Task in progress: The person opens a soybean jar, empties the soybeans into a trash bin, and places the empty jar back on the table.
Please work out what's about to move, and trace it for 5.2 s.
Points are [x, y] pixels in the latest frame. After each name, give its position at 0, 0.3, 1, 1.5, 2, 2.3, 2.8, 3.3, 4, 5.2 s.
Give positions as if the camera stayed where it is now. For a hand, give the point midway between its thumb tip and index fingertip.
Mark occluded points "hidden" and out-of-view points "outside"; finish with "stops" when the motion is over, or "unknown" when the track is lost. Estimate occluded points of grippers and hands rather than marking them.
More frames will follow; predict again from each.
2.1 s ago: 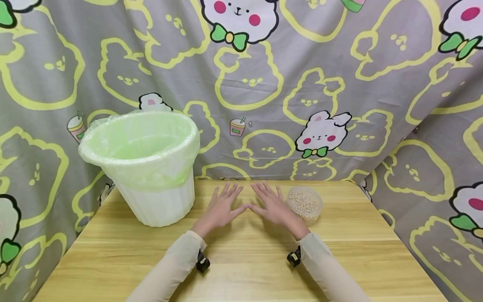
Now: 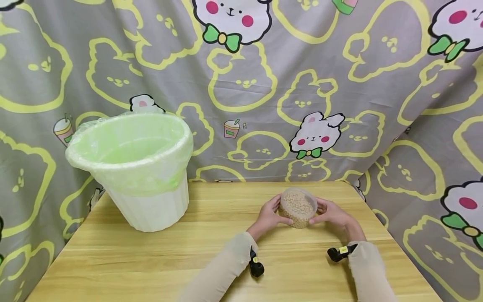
clear round plastic jar: [297, 209] [289, 203] [253, 177] [249, 174] [249, 176] [242, 183] [243, 178] [242, 185] [241, 181] [256, 170]
translucent round jar lid: [298, 202] [290, 196] [253, 171] [249, 169] [249, 171] [241, 177] [242, 173] [241, 179] [240, 176] [216, 162]
dried yellow soybeans: [297, 209] [288, 203] [252, 176] [248, 173] [248, 175] [241, 181] [243, 176] [242, 184] [240, 179] [256, 169]
left hand: [289, 208] [280, 201] [247, 175] [242, 174] [242, 172] [238, 176] [240, 172] [237, 176] [238, 173] [211, 162]
right hand: [310, 210] [301, 204] [263, 177] [251, 176] [252, 179] [244, 183] [246, 180] [244, 185] [243, 182] [259, 172]

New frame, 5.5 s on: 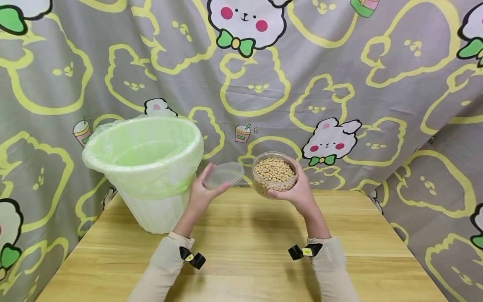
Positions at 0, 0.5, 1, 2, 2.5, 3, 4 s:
clear round plastic jar: [274, 175] [274, 176] [270, 178] [269, 180] [270, 179] [271, 178] [225, 121]
translucent round jar lid: [224, 175] [233, 201] [234, 216] [234, 221] stops
dried yellow soybeans: [274, 173] [274, 174] [270, 175] [269, 176] [270, 177] [270, 176] [225, 121]
left hand: [220, 174] [231, 199] [232, 212] [232, 208] [199, 140] [181, 147] [179, 157]
right hand: [277, 175] [278, 176] [274, 177] [272, 179] [272, 179] [274, 177] [229, 116]

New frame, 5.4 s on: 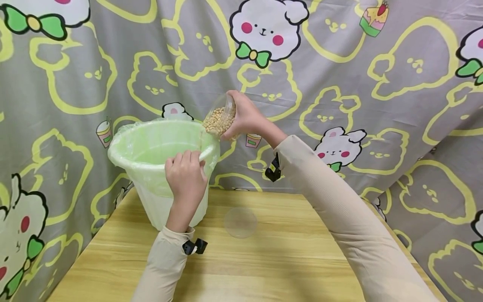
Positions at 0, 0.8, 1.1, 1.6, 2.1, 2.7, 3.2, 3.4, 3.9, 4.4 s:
clear round plastic jar: [220, 116] [218, 116] [217, 116] [214, 116] [211, 118] [208, 119] [205, 121] [202, 122] [199, 123] [196, 125]
dried yellow soybeans: [218, 122] [215, 122] [213, 124] [212, 125] [209, 128] [207, 130] [204, 132] [202, 133] [204, 135] [203, 139]
right hand: [224, 114] [221, 115] [220, 114] [217, 115] [214, 116] [210, 118] [206, 119] [202, 118] [203, 113] [202, 111]

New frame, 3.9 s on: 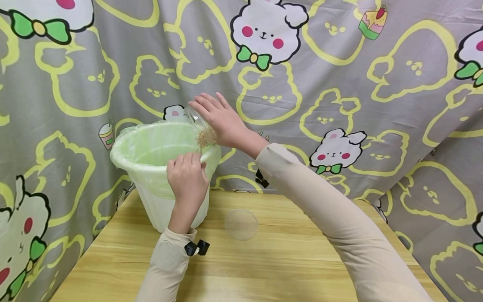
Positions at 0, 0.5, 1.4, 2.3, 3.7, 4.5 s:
clear round plastic jar: [201, 125] [197, 127] [194, 120] [198, 126] [280, 197] [277, 210]
right hand: [204, 115] [203, 113] [200, 108] [205, 112] [285, 195] [282, 211]

